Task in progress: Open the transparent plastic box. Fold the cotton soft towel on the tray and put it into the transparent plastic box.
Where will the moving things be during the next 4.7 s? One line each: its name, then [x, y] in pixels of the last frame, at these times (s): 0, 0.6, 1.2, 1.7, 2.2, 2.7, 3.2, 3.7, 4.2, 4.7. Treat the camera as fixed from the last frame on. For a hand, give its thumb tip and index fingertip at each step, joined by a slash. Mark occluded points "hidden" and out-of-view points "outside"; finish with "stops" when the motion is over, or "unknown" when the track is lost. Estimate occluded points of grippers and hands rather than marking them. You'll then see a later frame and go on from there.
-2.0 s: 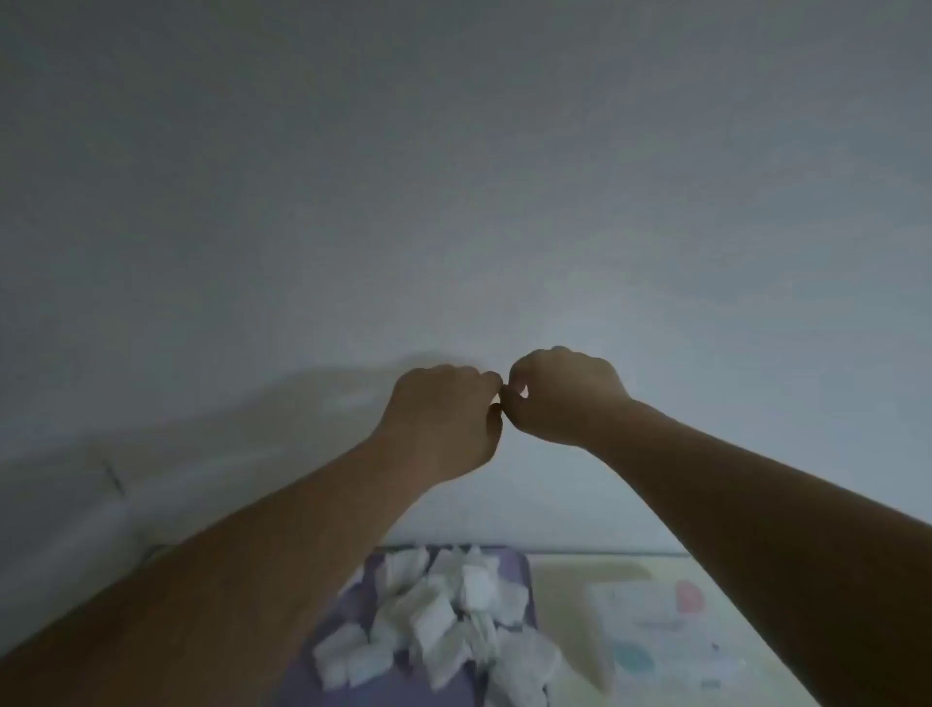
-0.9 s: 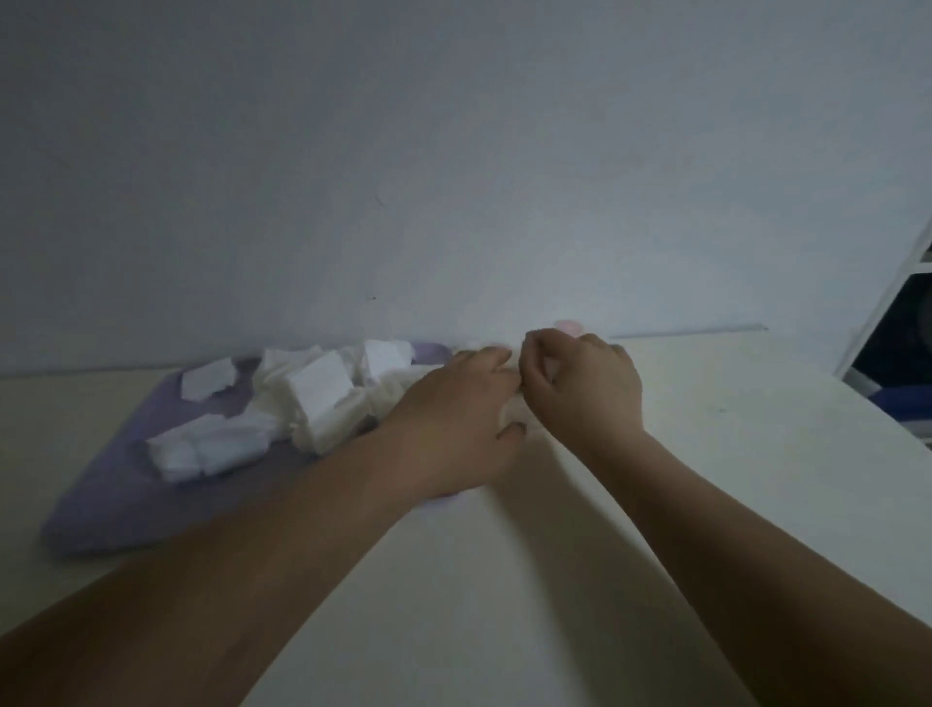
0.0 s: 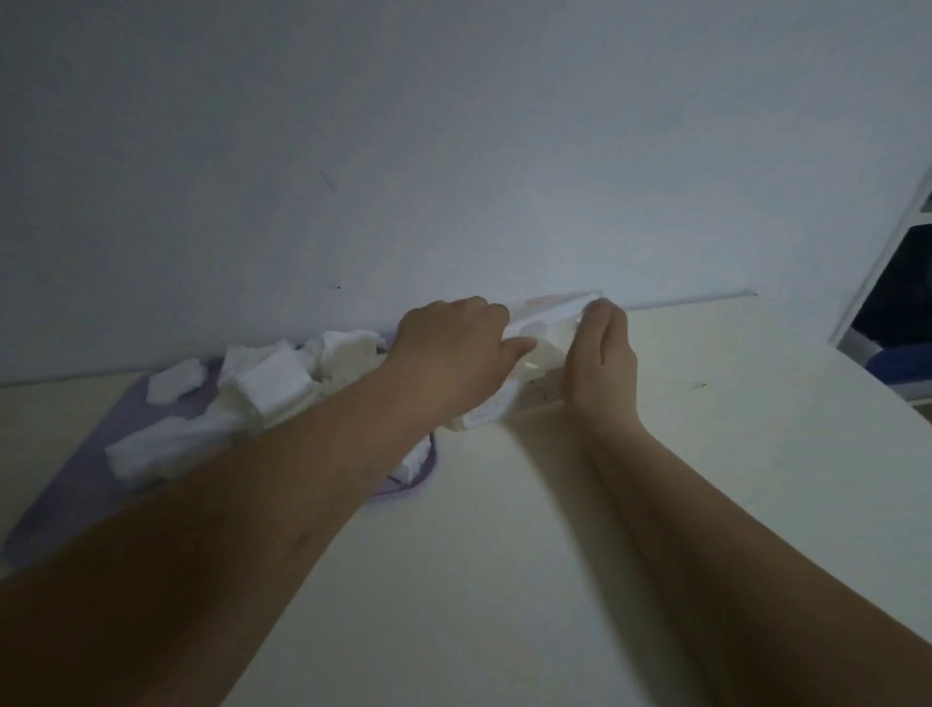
transparent plastic box with hinged lid: [536, 364] [569, 366] [569, 366] [569, 366] [523, 388] [541, 387] [553, 384] stops
stack of white cotton towels: [414, 459] [414, 459] [381, 435] [366, 433] [381, 457] [381, 457] [381, 457] [344, 457] [336, 441] [312, 414]
left hand: [531, 332]/[496, 326] [384, 359]/[403, 344] [364, 458]/[374, 418] [334, 435]/[371, 381] [497, 419]/[489, 335] [532, 331]/[486, 329] [444, 328]/[432, 302] [344, 481]/[381, 423] [357, 461]/[369, 427] [321, 428]/[338, 367]
right hand: [599, 306]/[579, 312] [478, 383]/[477, 374] [426, 400]/[414, 372] [476, 409]/[501, 321] [505, 425]/[514, 300] [587, 334]/[627, 310] [494, 418]/[504, 406] [426, 395]/[427, 379] [431, 385]/[449, 388] [416, 381]/[433, 377]

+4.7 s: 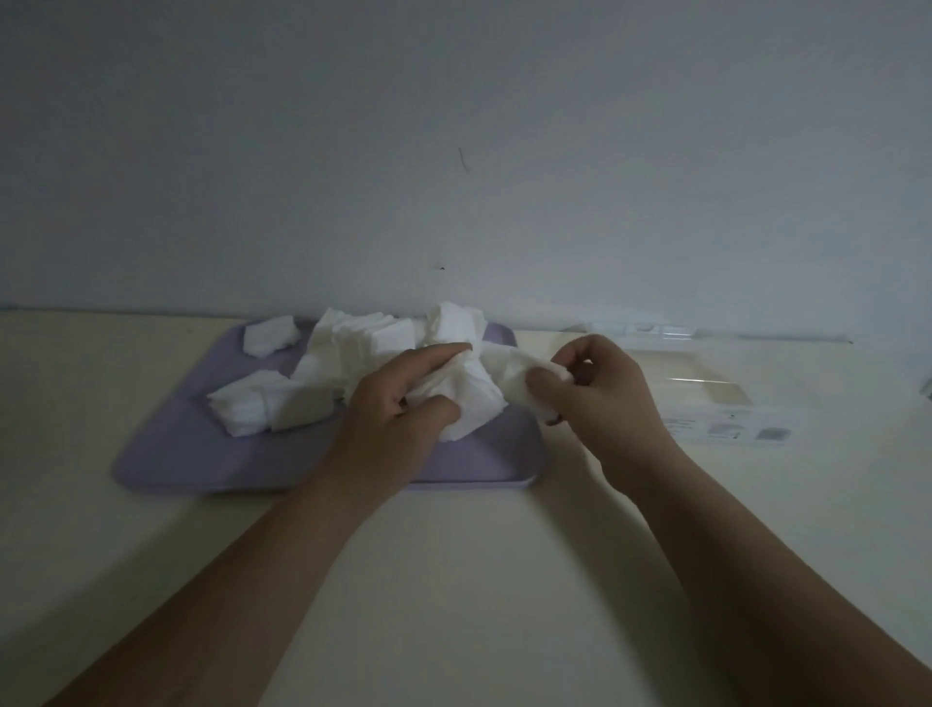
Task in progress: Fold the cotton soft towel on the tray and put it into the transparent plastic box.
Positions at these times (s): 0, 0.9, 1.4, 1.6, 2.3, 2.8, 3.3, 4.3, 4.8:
stack of white cotton towels: [473, 391] [475, 391] [476, 407] [476, 405] [492, 395] [484, 403] [492, 427] [481, 419] [472, 422]
left hand: [451, 406]/[472, 348] [464, 391]/[448, 361] [474, 399]/[462, 365] [474, 399]/[462, 368] [478, 407]/[476, 389] [473, 402]/[454, 394] [499, 449]/[481, 423] [492, 451]/[478, 390] [493, 458]/[471, 398]
right hand: [537, 375]/[555, 374] [519, 387]/[523, 362] [512, 386]/[504, 369] [497, 397]/[488, 364] [518, 378]/[527, 346] [492, 392]/[493, 357] [519, 447]/[486, 374] [499, 427]/[503, 360] [505, 455]/[478, 402]

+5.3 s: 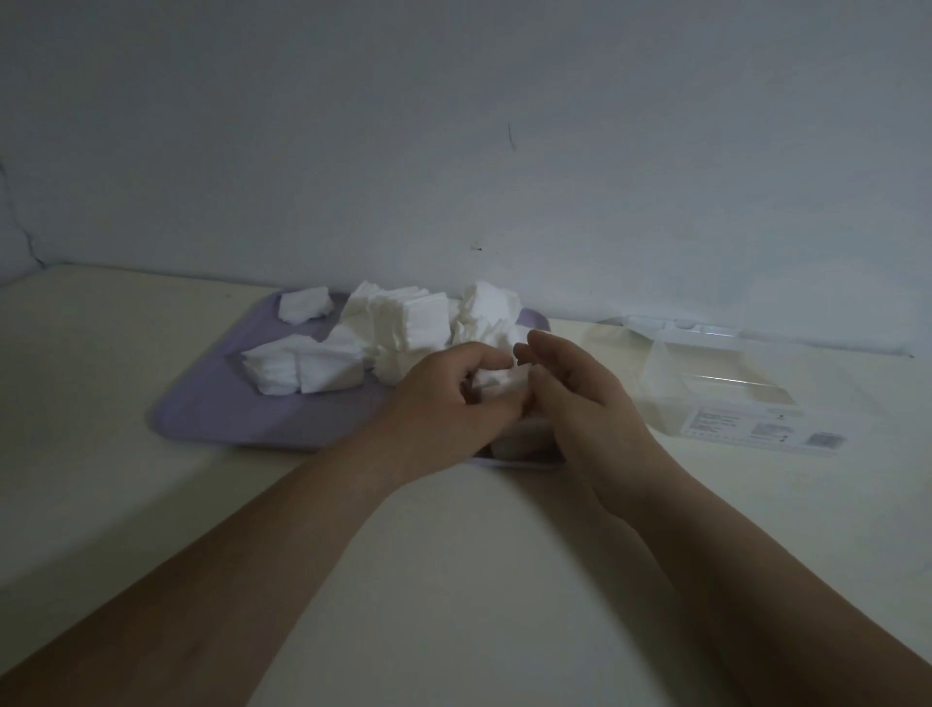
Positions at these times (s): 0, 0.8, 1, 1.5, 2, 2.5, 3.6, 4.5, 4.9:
stack of white cotton towels: [505, 394] [519, 417] [517, 416] [507, 402] [519, 374] [529, 380] [554, 358] [672, 361] [670, 365]
left hand: [529, 398]/[520, 373] [500, 372]/[498, 376] [500, 378]/[500, 383] [525, 449]/[506, 358] [509, 399]/[512, 346] [550, 444]/[537, 334] [562, 417]/[550, 320] [640, 422]/[661, 370] [641, 437]/[664, 368]
right hand: [534, 375]/[527, 339] [538, 376]/[510, 362] [539, 380]/[515, 348] [540, 383]/[509, 356] [524, 394]/[521, 338] [527, 381]/[542, 335] [564, 344]/[562, 364] [662, 359]/[674, 351] [663, 358]/[657, 334]

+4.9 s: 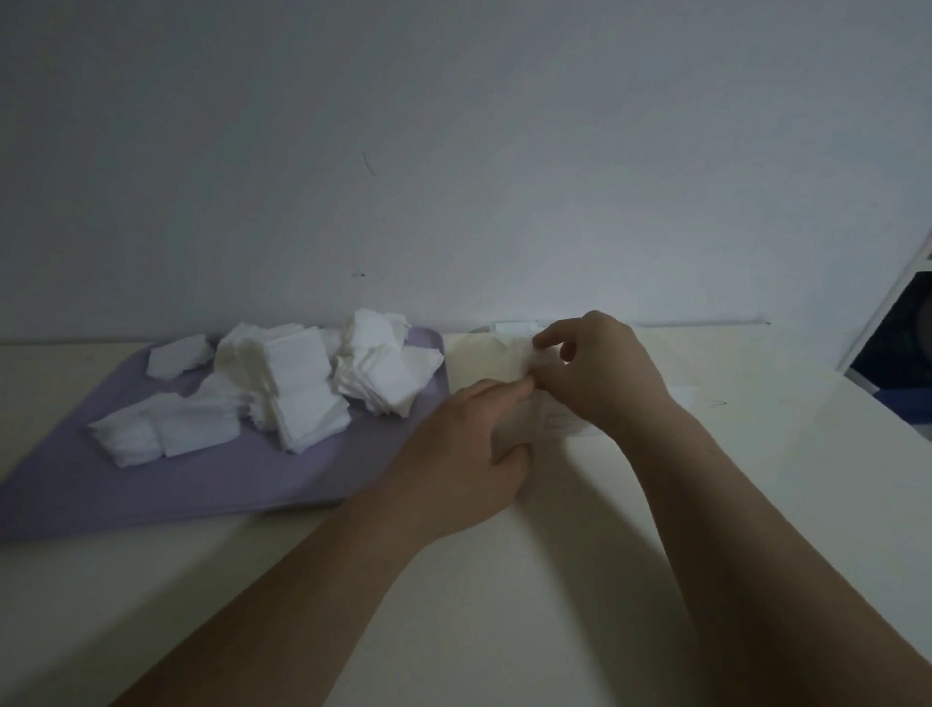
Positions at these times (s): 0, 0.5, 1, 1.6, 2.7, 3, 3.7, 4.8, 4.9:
stack of white cotton towels: [379, 376] [379, 376] [379, 376] [396, 379] [408, 400] [413, 397] stops
left hand: [519, 443]/[534, 373] [519, 443]/[526, 371] [521, 443]/[526, 372] [387, 362]/[364, 352] [376, 420]/[371, 359] [367, 396]/[369, 360] [380, 412]/[381, 368] [383, 405]/[393, 380] [377, 395]/[393, 382]
right hand: [536, 362]/[530, 339] [568, 377]/[582, 388] [570, 380]/[551, 386] [436, 386]/[402, 358] [406, 419]/[415, 384] [413, 415]/[425, 396] [425, 409]/[411, 387] [427, 421]/[406, 382] [426, 412]/[407, 379]

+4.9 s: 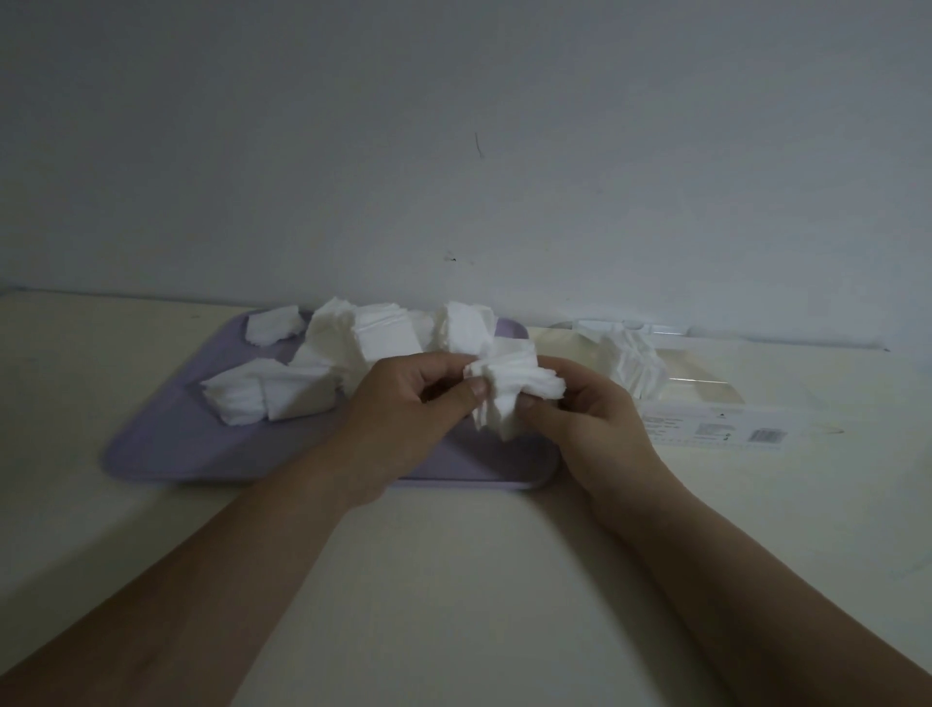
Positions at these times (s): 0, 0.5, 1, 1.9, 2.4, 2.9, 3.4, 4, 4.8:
stack of white cotton towels: [513, 391] [492, 358] [495, 391] [492, 400] [495, 378] [614, 322] [692, 359] [668, 370] [673, 369]
left hand: [479, 382]/[495, 371] [434, 339]/[450, 344] [472, 370]/[477, 368] [501, 419]/[495, 397] [505, 395]/[494, 375] [574, 321]/[580, 315] [635, 361]/[641, 347] [618, 369]/[624, 360] [432, 398]/[423, 414]
right hand: [525, 404]/[509, 369] [546, 374]/[533, 372] [523, 400]/[503, 376] [513, 370]/[498, 362] [521, 411]/[506, 362] [629, 312]/[624, 326] [689, 354]/[711, 351] [696, 371]/[687, 375] [506, 419]/[495, 400]

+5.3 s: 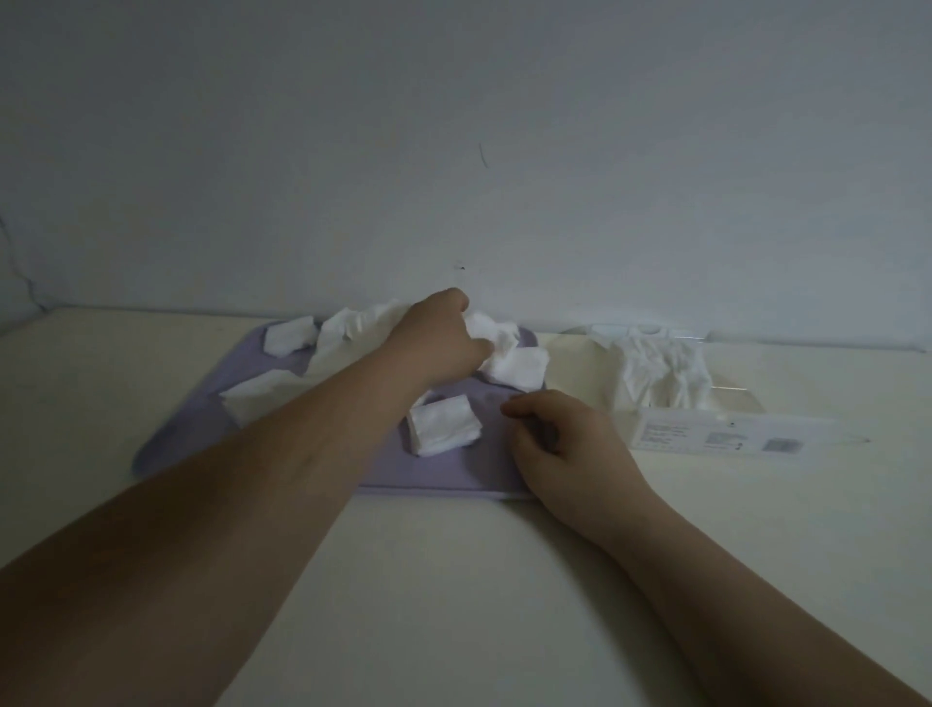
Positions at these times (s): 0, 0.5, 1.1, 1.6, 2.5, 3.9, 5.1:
small stack of white cotton towels: [485, 334] [473, 409] [481, 412] [488, 439] [485, 421] [494, 420] [507, 415]
left hand: [491, 346]/[467, 318] [470, 446]/[472, 400] [467, 430]/[431, 432] [475, 451]/[484, 421] [485, 453]/[460, 417] [487, 456]/[474, 384] [407, 384]/[391, 415]
right hand: [522, 428]/[505, 420] [485, 429]/[502, 368] [528, 418]/[519, 386] [518, 436]/[507, 405] [492, 446]/[493, 382] [518, 443]/[494, 401] [510, 424]/[520, 395]

